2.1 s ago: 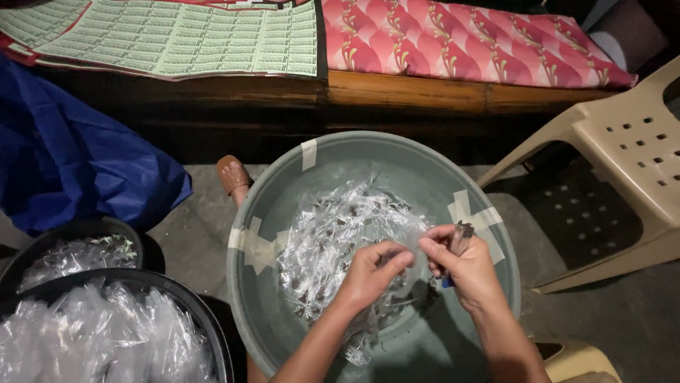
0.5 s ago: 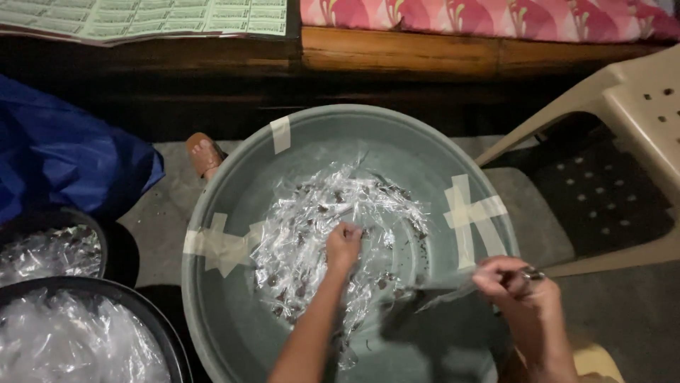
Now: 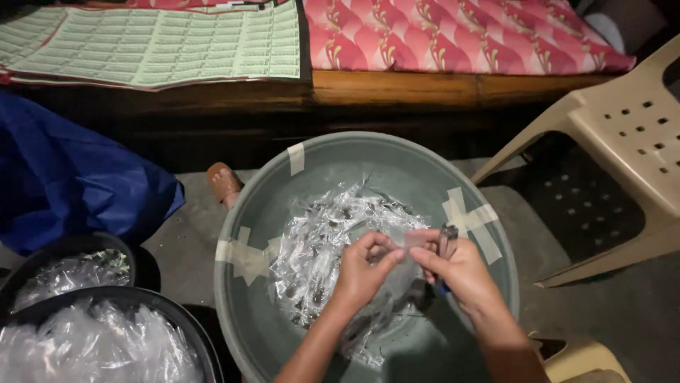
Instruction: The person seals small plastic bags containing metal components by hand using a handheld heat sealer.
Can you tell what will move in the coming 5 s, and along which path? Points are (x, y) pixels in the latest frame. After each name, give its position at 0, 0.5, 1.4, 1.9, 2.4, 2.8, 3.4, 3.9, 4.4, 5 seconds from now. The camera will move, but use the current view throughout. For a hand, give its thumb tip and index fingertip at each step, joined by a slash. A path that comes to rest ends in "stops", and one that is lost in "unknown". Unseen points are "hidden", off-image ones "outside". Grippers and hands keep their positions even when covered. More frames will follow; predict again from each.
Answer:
small metal stapler with blue end: (446, 250) (441, 247) (401, 263) (428, 255) (419, 304) (414, 334) (412, 329) (488, 314) (459, 305) (426, 288)
bunch of small clear plastic bags: (403, 271) (397, 287) (366, 282) (375, 314) outside hidden hidden hidden hidden hidden
bunch of small clear plastic bags: hidden hidden hidden hidden hidden hidden (389, 340) (435, 322) (427, 297) (391, 298)
left hand: (403, 252)/(395, 247) (382, 272)/(392, 266) (367, 278)/(368, 290) (341, 368)/(339, 374) outside outside (362, 296)/(353, 285) (371, 308)/(374, 290) (356, 241)/(370, 241) (394, 280)/(389, 271)
right hand: (412, 253)/(411, 233) (402, 260)/(397, 242) (390, 235)/(367, 240) (420, 232)/(421, 217) unknown

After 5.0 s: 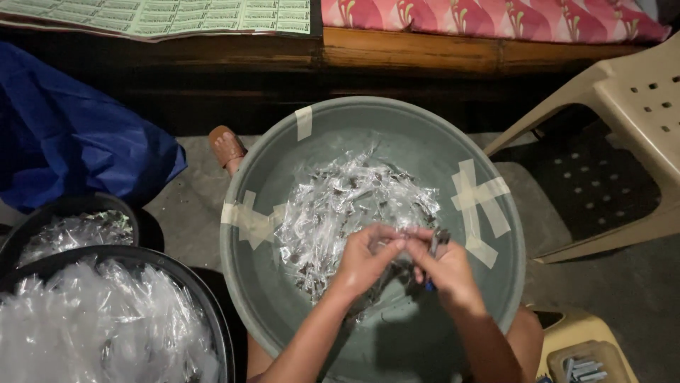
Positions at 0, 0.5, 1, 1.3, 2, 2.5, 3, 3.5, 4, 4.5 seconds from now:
small metal stapler with blue end: (436, 250) (468, 223) (434, 239) (487, 231) (543, 248) (484, 242) (526, 244) (478, 232) (465, 227) (433, 231)
bunch of small clear plastic bags: (401, 259) (415, 246) (401, 270) (436, 271) (472, 253) (443, 266) (459, 224) (435, 257) (415, 268) (396, 256)
left hand: (404, 241)/(399, 233) (404, 252)/(409, 259) (401, 243)/(401, 274) (421, 326)/(426, 319) (392, 241)/(396, 243) (435, 267)/(443, 276) (371, 231)/(367, 214) (410, 214)/(377, 168) (408, 260)/(391, 193) (395, 246)/(401, 266)
right hand: (407, 243)/(407, 235) (435, 218)/(433, 206) (402, 251)/(396, 230) (455, 233)/(459, 226) (506, 248)/(507, 244) (456, 243)/(456, 242) (489, 243)/(486, 237) (447, 241)/(441, 215) (424, 239)/(428, 229) (422, 210)/(424, 196)

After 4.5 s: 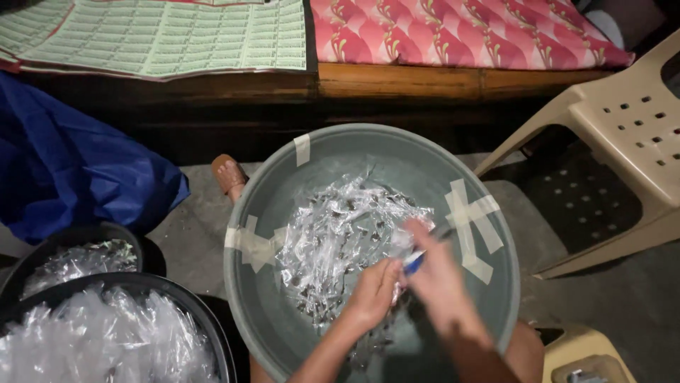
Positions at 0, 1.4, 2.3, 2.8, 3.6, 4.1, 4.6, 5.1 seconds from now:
small metal stapler with blue end: (427, 247) (354, 260) (460, 242) (430, 247) (424, 236) (466, 235) (475, 240) (475, 247)
bunch of small clear plastic bags: hidden hidden (409, 269) (394, 279) (393, 279) (400, 269) (414, 267) (414, 266)
left hand: (391, 262)/(398, 282) outside (359, 240)/(358, 243) (361, 236)/(368, 240) (390, 258)/(394, 258) (361, 288)/(361, 289) (333, 244)/(332, 245) (351, 273)/(353, 265)
right hand: (416, 226)/(417, 214) (341, 264)/(350, 266) (437, 241)/(437, 244) (401, 255)/(400, 243) (393, 239)/(393, 236) (432, 237)/(433, 238) (443, 245)/(445, 242) (448, 252)/(446, 247)

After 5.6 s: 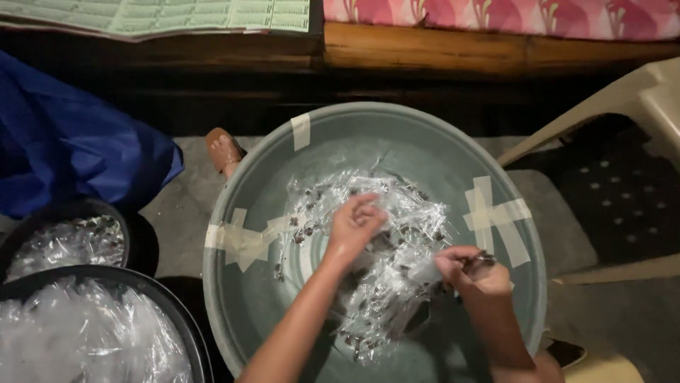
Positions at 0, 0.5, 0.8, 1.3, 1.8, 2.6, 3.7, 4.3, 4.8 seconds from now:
small metal stapler with blue end: (477, 263) (464, 255) (482, 263) (464, 264) (551, 270) (469, 270) (444, 267) (420, 257) (446, 288)
bunch of small clear plastic bags: (414, 285) (404, 296) (408, 297) (401, 311) (428, 287) (396, 295) (385, 310) (369, 329) hidden
left hand: (383, 216)/(377, 198) (412, 264)/(400, 257) (376, 250)/(384, 249) (400, 290)/(415, 273) (351, 283)/(352, 286) (360, 246)/(352, 233) (376, 295)/(384, 321) (357, 360)/(358, 372) outside
right hand: (440, 263)/(439, 264) (419, 258)/(420, 246) (429, 257)/(433, 248) (412, 272)/(415, 265) (487, 250)/(495, 255) (428, 269)/(429, 265) (409, 247)/(408, 234) (402, 229)/(397, 261) (434, 290)/(446, 295)

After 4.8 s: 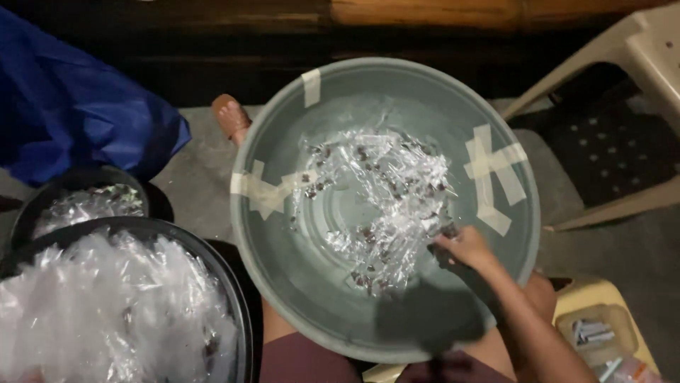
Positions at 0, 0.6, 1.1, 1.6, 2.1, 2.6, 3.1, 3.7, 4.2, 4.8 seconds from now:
small metal stapler with blue end: (447, 234) (467, 240) (487, 246) (470, 224) (448, 196) (426, 217) (419, 230) (454, 198) (436, 197) (561, 199)
bunch of small clear plastic bags: hidden hidden (437, 237) (423, 229) (400, 214) (391, 220) (384, 227) (386, 229) (393, 240) (468, 225)
left hand: (138, 372)/(146, 356) (367, 215)/(359, 191) (344, 203)/(339, 206) (353, 162)/(361, 168) (376, 168)/(372, 171) (388, 176)/(391, 176) (386, 185)/(385, 189) (353, 169)/(372, 186) (373, 185)/(396, 164) (386, 240)/(391, 243)
right hand: (436, 236)/(447, 241) (380, 279)/(390, 286) (462, 240)/(463, 235) (438, 221)/(432, 218) (408, 199)/(410, 186) (400, 214)/(403, 188) (394, 223)/(395, 194) (408, 211)/(411, 203) (404, 220)/(402, 195) (513, 197)/(516, 200)

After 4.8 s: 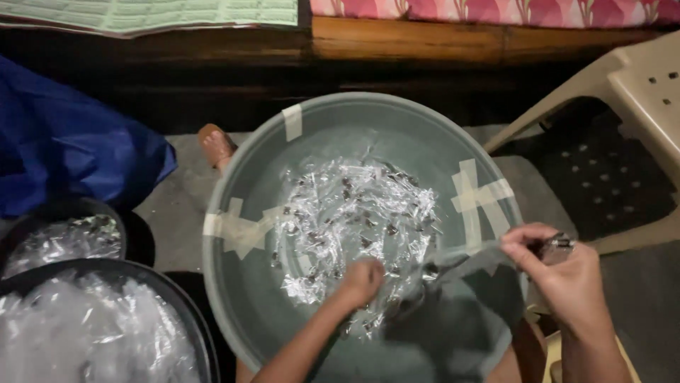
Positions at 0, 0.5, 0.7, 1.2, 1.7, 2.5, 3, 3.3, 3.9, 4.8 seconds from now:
small metal stapler with blue end: (555, 249) (548, 256) (527, 256) (463, 245) (462, 241) (533, 253) (467, 255) (439, 253) (444, 245) (412, 226)
bunch of small clear plastic bags: (457, 271) (455, 260) (449, 265) (426, 272) (414, 275) (447, 259) (421, 279) (399, 285) (377, 291) (332, 299)
left hand: (375, 273)/(381, 276) (367, 240)/(373, 233) (369, 229)/(369, 231) (402, 235)/(385, 212) (421, 266)/(424, 250) (349, 245)/(350, 252) (382, 226)/(376, 206) (389, 259)/(381, 212) (374, 284)/(379, 306) (279, 364)/(275, 378)
right hand: (503, 243)/(507, 247) (501, 257)/(505, 255) (487, 256)/(492, 252) (434, 255)/(431, 250) (429, 247)/(429, 251) (487, 246)/(492, 244) (430, 259)/(431, 254) (399, 270)/(403, 227) (401, 231)/(413, 220) (411, 185)/(404, 202)

